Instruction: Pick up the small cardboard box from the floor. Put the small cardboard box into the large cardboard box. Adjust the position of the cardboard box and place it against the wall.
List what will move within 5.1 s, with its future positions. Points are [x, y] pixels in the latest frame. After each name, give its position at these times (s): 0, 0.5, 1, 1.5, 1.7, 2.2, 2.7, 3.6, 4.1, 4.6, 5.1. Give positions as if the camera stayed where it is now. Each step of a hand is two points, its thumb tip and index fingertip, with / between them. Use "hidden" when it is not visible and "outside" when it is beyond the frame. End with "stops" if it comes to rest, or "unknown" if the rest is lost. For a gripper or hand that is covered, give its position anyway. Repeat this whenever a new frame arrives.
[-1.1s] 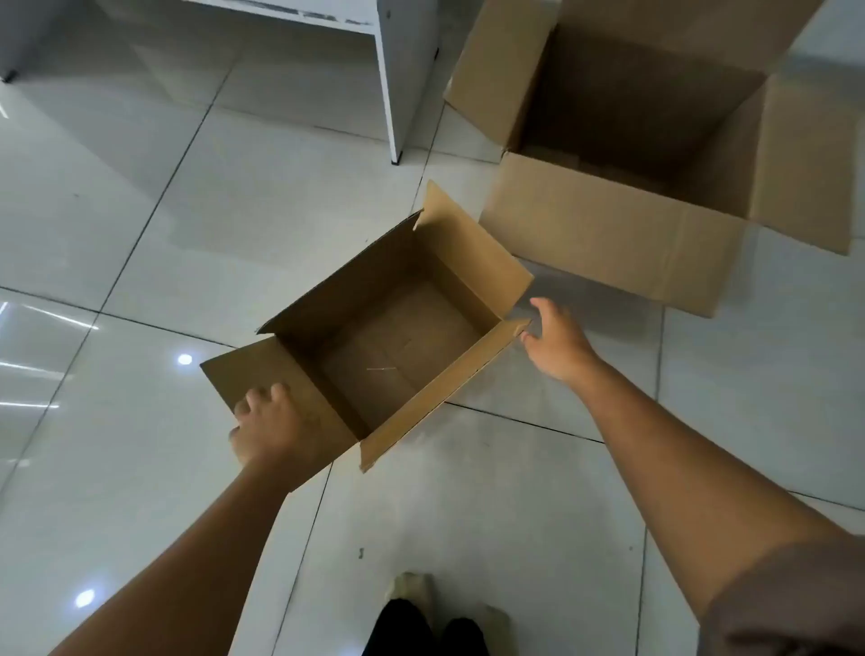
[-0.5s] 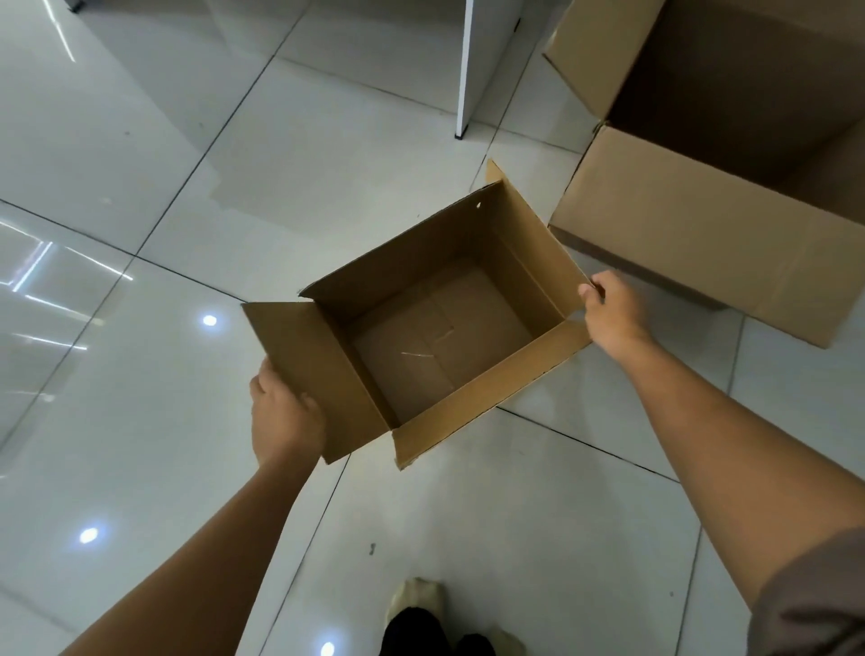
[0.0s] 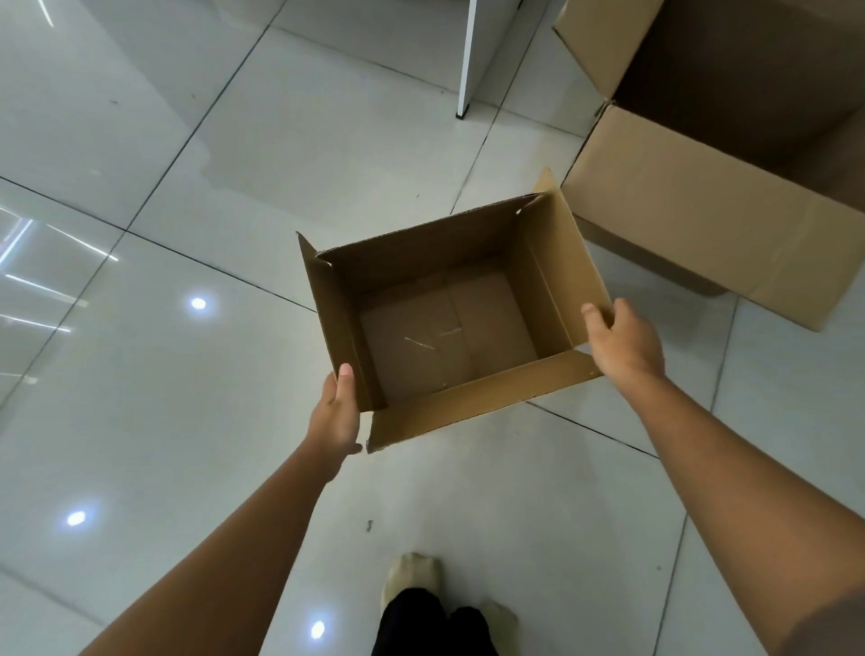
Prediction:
small cardboard box: [449, 314] [453, 310] [456, 271] [510, 32] outside outside outside outside [814, 65] [783, 86] [783, 86]
large cardboard box: [737, 129] [737, 129] [737, 129] [737, 129] [737, 129] [737, 129] [737, 129] [737, 129] [737, 129] [737, 129] [641, 181]
left hand: [344, 362]/[339, 365] [339, 355]/[351, 364] [269, 297]/[305, 326] outside/[193, 95] outside/[231, 29] outside outside outside [723, 11]/[680, 50] [669, 77]/[640, 72] [642, 113]/[619, 66]
right hand: [595, 303]/[601, 322] [595, 307]/[586, 349] [668, 286]/[658, 362] outside/[842, 231] outside outside outside outside outside outside outside

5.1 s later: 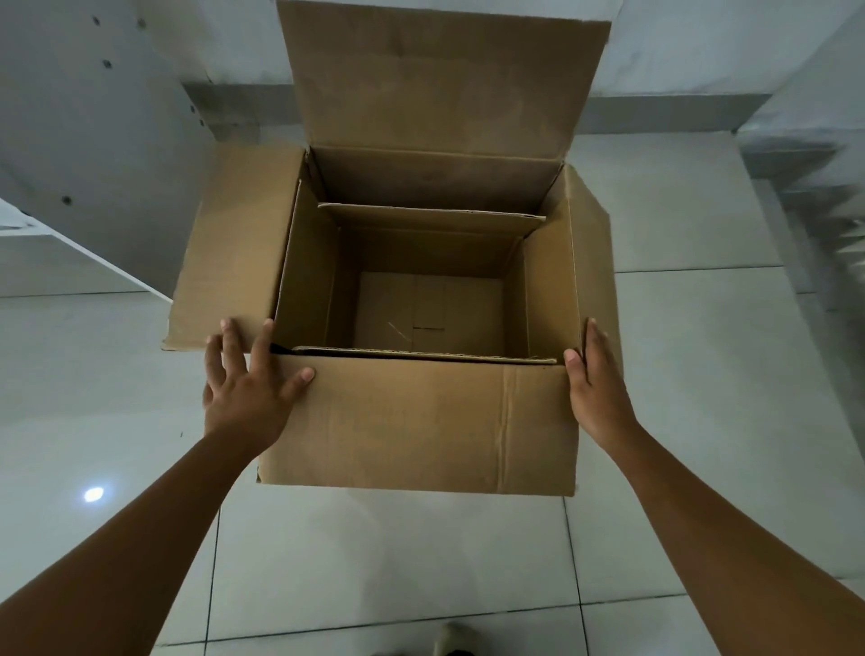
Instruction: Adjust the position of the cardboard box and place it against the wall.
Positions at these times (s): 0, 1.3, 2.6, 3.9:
large cardboard box: [422, 291] [313, 235] [232, 110] [241, 90]
left hand: [308, 365]/[265, 317] [169, 265]/[86, 234] [161, 164]/[135, 126] [169, 132]/[85, 76]
right hand: [568, 350]/[590, 319] [447, 221]/[468, 185] [368, 98]/[381, 91] [369, 91]/[382, 82]

